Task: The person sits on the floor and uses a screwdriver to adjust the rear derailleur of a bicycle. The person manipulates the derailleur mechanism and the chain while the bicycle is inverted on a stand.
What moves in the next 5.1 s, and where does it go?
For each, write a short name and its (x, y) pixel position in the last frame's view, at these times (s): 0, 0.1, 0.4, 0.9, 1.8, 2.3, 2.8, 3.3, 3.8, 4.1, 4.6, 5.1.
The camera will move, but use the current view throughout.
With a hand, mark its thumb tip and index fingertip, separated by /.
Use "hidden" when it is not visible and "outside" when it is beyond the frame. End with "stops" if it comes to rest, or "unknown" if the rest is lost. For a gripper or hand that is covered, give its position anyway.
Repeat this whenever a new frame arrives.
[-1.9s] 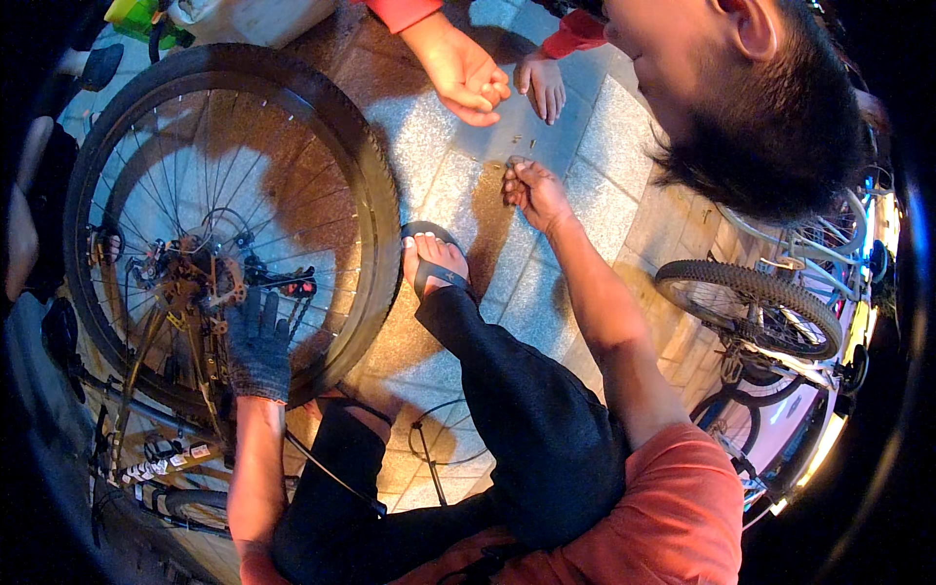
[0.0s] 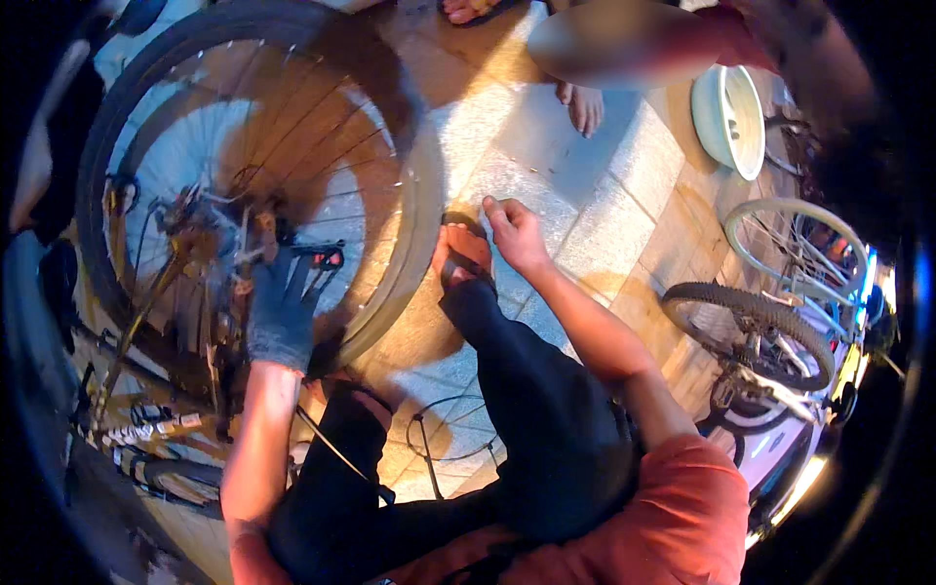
small metal bolt: (487, 199) (476, 199) (449, 199) (271, 245) (245, 243) (252, 238) hidden hidden hidden hidden hidden hidden
left hand: (264, 273)/(269, 247) (265, 278)/(277, 253) (271, 268)/(289, 256) (285, 263)/(292, 258) (299, 263)/(307, 250) (302, 260)/(318, 250) (292, 262)/(305, 252) (294, 261)/(311, 254) (298, 263)/(312, 254) (294, 261)/(310, 256) stops
right hand: (488, 206)/(489, 214) (478, 207)/(478, 214) (447, 208)/(447, 202) (282, 249)/(285, 234) (256, 248)/(254, 237) stops

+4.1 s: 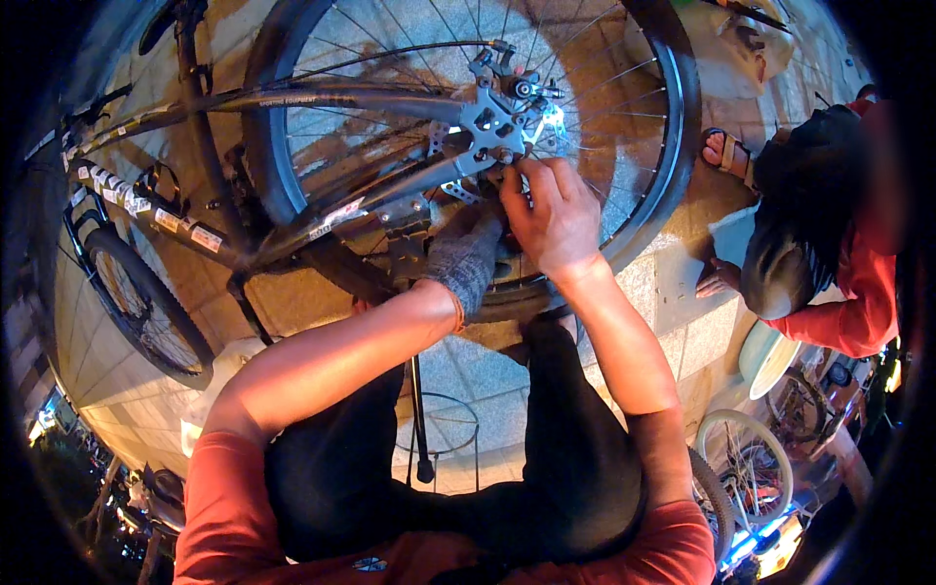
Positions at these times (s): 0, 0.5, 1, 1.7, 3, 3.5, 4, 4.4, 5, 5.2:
left hand: (496, 206)/(504, 213) (499, 208)/(508, 215) (496, 205)/(505, 210) (500, 202)/(514, 207) (471, 254)/(491, 235) (474, 244)/(505, 229) (509, 241)/(508, 241) (497, 223)/(504, 225) (518, 263)/(522, 251) (510, 244)/(515, 246)
right hand: (515, 179)/(526, 167) (516, 178)/(528, 166) (514, 181)/(529, 166) (511, 182)/(527, 170) (490, 165)/(502, 151) (484, 149)/(487, 137) (492, 140)/(496, 126) (489, 148)/(503, 139) (514, 183)/(529, 168) (512, 179)/(524, 163)

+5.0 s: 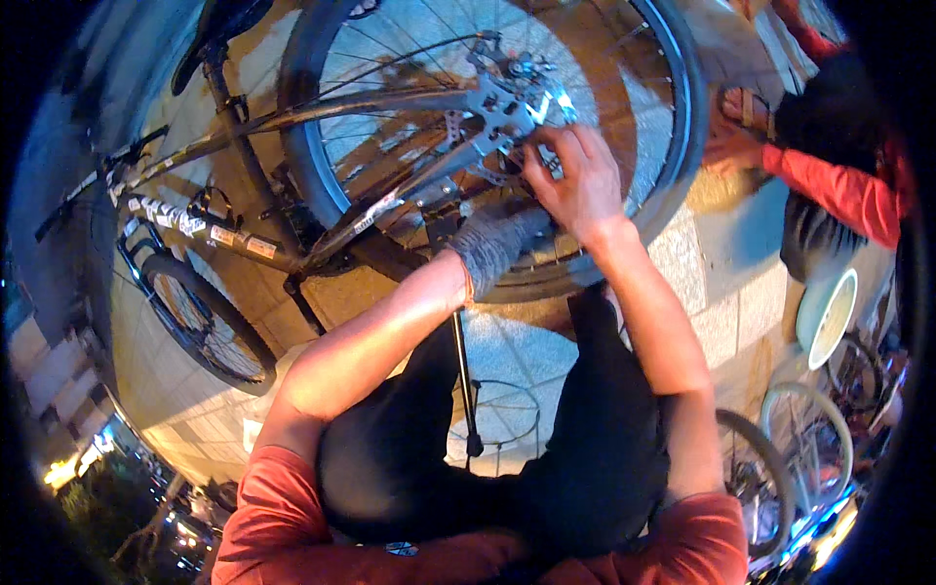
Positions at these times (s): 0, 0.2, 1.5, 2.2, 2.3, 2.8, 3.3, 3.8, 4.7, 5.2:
left hand: (553, 233)/(557, 222) (543, 216)/(550, 219) (504, 189)/(505, 182) (511, 187)/(510, 179) (513, 186)/(514, 176) (512, 195)/(513, 184) (509, 196)/(508, 184) (516, 190)/(517, 186) (500, 175)/(508, 182) (503, 168)/(513, 177)
right hand: (533, 155)/(544, 139) (531, 152)/(538, 135) (531, 151)/(539, 140) (530, 151)/(538, 140) (529, 151)/(539, 139) (529, 152)/(536, 138) (525, 155)/(534, 139) (528, 150)/(540, 139) (587, 151)/(591, 140) (587, 245)/(586, 235)

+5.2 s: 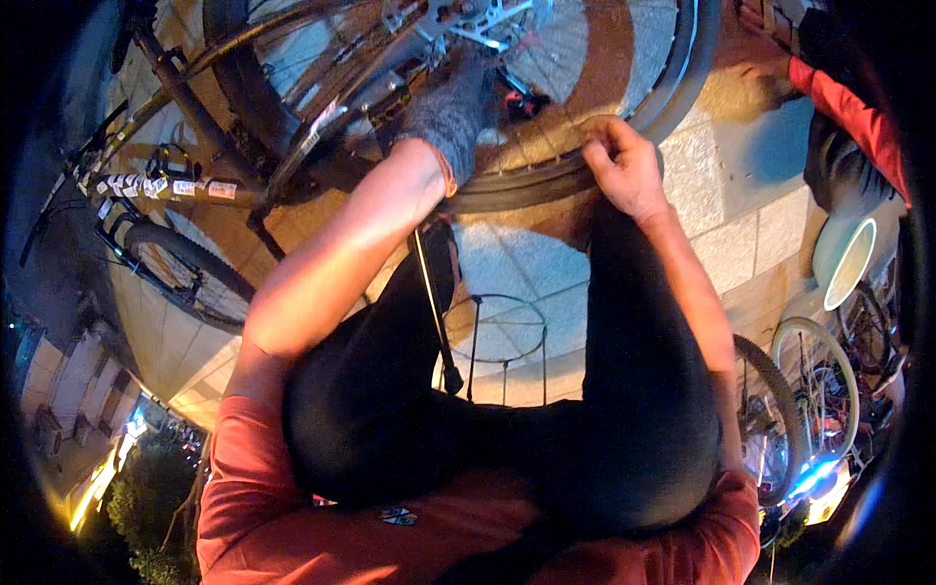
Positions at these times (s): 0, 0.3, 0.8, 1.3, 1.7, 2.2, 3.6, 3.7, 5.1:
small metal bolt: hidden hidden hidden hidden hidden hidden (549, 50) (551, 50) (514, 36)
bicycle rear wheel with disc rotor: (468, 22) (468, 22) (468, 22) (468, 22) (468, 22) outside outside outside outside
left hand: (483, 53)/(497, 65) (478, 41)/(502, 67) (474, 43)/(492, 65) (474, 40)/(493, 63) (473, 44)/(490, 68) (495, 33)/(515, 55) (480, 60)/(500, 65) (481, 59)/(502, 65) (490, 61)/(485, 63)
right hand: (590, 145)/(589, 133) (545, 237)/(540, 228) (518, 266)/(507, 242) (463, 221)/(470, 181) (467, 212)/(471, 172) (526, 254)/(515, 241) (564, 51)/(561, 50) (567, 48)/(562, 47) (528, 43)/(534, 33)

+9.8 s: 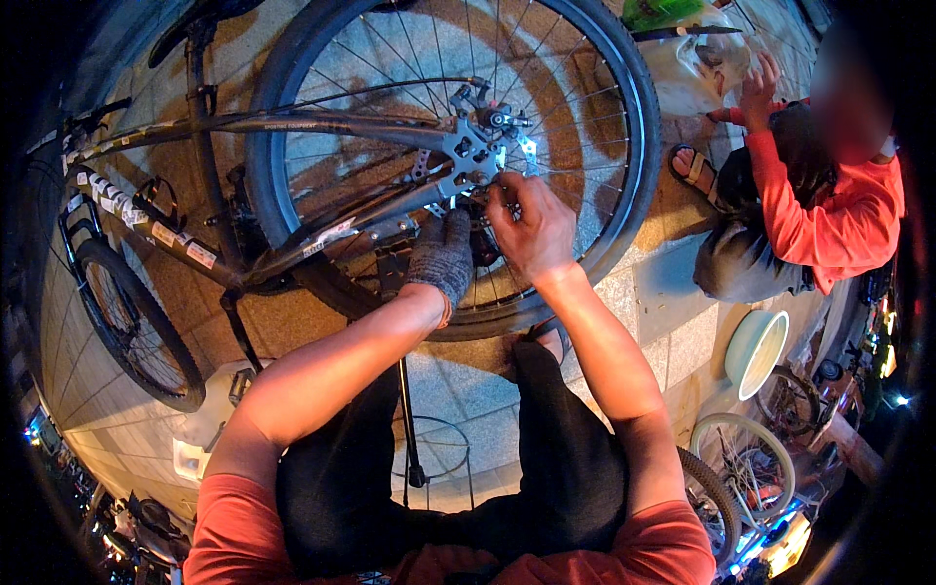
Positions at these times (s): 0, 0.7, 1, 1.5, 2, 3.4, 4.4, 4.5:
small metal bolt: hidden hidden hidden hidden hidden (537, 208) (506, 222) (506, 221)
left hand: (458, 212)/(457, 218) (459, 212)/(456, 218) (460, 213)/(456, 218) (460, 213)/(457, 221) (459, 214)/(453, 218) (481, 222)/(490, 234) (490, 232)/(492, 241) (492, 238)/(489, 244)
right hand: (496, 194)/(506, 181) (497, 199)/(507, 183) (497, 197)/(507, 185) (494, 196)/(504, 185) (495, 194)/(505, 180) (545, 224)/(548, 212) (515, 232)/(522, 222) (514, 231)/(522, 223)

